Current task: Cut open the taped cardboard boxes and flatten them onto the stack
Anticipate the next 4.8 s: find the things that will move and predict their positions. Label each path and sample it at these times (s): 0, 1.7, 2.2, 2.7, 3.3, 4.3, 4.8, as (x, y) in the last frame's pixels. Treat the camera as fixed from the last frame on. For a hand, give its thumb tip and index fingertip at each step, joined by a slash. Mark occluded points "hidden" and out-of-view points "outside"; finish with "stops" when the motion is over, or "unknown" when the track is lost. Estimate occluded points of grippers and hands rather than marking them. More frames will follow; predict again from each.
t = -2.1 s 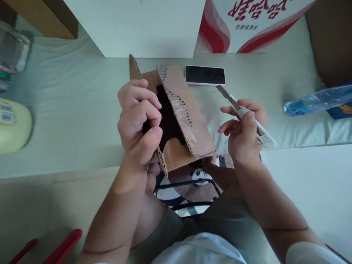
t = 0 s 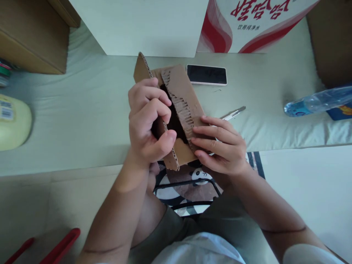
small brown cardboard box with yellowish tape: (172, 114) (151, 100) (153, 97) (149, 95) (144, 76) (162, 89) (159, 89)
white utility knife: (230, 116) (230, 116) (230, 116) (230, 116) (238, 114) (208, 111) (205, 120)
left hand: (174, 135)/(166, 126) (80, 113)/(83, 119) unknown
right hand: (194, 152)/(188, 146) (195, 128)/(187, 123) (187, 128)/(183, 113) (191, 135)/(179, 122) (226, 117)/(231, 115) (208, 126)/(202, 121) (207, 126)/(199, 117)

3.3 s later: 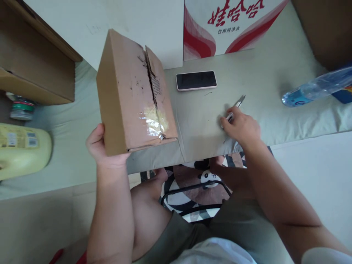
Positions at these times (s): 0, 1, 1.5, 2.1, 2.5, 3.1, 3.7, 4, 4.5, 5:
small brown cardboard box with yellowish tape: (135, 94) (151, 104) (148, 105) (148, 106) (147, 106) (149, 105) stops
white utility knife: (232, 113) (197, 116) (195, 125) (195, 130) (191, 132) (194, 135) (189, 138) (189, 139) (188, 141) (190, 146)
left hand: (98, 122)/(110, 117) (148, 123)/(132, 97) (179, 136)/(173, 138) (171, 137)/(176, 120) (170, 134)/(165, 108) (168, 130)/(161, 104) (168, 130)/(160, 104) stops
right hand: (221, 117)/(227, 114) (202, 129)/(196, 126) (201, 129)/(192, 122) (202, 134)/(191, 130) (193, 134)/(182, 129) (195, 137)/(184, 132) (190, 140)/(178, 133) (191, 142)/(179, 135) (192, 145)/(178, 138) (198, 149)/(182, 146)

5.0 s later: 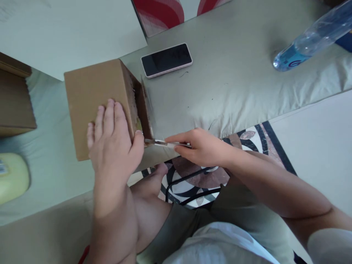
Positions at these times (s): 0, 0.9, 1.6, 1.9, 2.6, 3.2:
small brown cardboard box with yellowish tape: (106, 105) (32, 79) (126, 100) (119, 108) (69, 128) (79, 121)
white utility knife: (168, 144) (198, 93) stops
left hand: (138, 131)/(120, 103) outside (83, 127)/(93, 126) (65, 133)/(81, 123) outside/(18, 152) outside/(17, 139)
right hand: (176, 146)/(159, 145) (199, 108)/(199, 93) (167, 132)/(161, 112) (166, 134)/(160, 127) (167, 80)/(160, 58) (165, 83)/(156, 56)

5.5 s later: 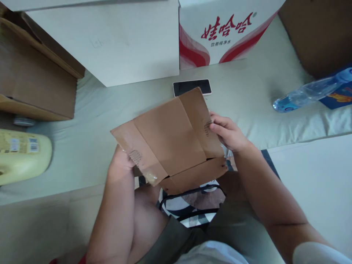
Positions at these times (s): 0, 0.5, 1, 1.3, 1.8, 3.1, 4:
small brown cardboard box with yellowish tape: (173, 141) (179, 146) (158, 111) (197, 110) outside hidden hidden
brown cardboard box with clear tape: (34, 77) (34, 77) (34, 77) (34, 77) (34, 77) outside (148, 138)
left hand: (140, 128)/(144, 130) (143, 123)/(153, 128) (118, 116)/(120, 115) (128, 117)/(132, 118) (135, 120)/(137, 126) (74, 138)/(82, 149) (95, 140)/(121, 126)

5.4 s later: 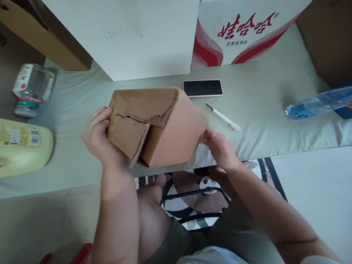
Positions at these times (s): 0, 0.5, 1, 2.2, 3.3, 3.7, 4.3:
white utility knife: (224, 117) (224, 117) (224, 117) (240, 116) (233, 174) (233, 173) (232, 180)
brown cardboard box with clear tape: (157, 126) (196, 103) (183, 131) (180, 131) (178, 131) stops
right hand: (210, 131)/(192, 130) (213, 145)/(203, 119) (207, 148)/(200, 132) (234, 124)/(241, 103) (202, 162)/(205, 152) (203, 161)/(205, 152) (206, 164)/(206, 162)

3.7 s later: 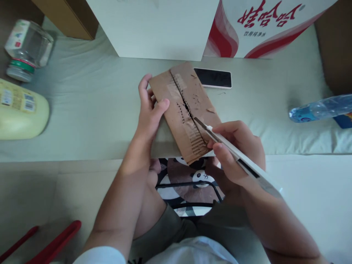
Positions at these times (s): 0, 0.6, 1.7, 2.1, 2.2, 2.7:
white utility knife: (238, 155) (236, 162) (253, 175) (284, 160) (295, 150) (225, 123)
brown cardboard box with clear tape: (185, 111) (186, 112) (187, 112) (188, 113) (188, 112) (175, 113)
left hand: (166, 105)/(151, 77) (167, 105)/(151, 77) (165, 106)/(149, 77) (165, 106)/(151, 76) (165, 105)/(150, 77) (149, 105)/(140, 81)
right hand: (209, 143)/(210, 135) (211, 147)/(211, 144) (221, 155)/(216, 155) (265, 150)/(256, 150) (281, 137)/(274, 136) (227, 128)/(226, 114)

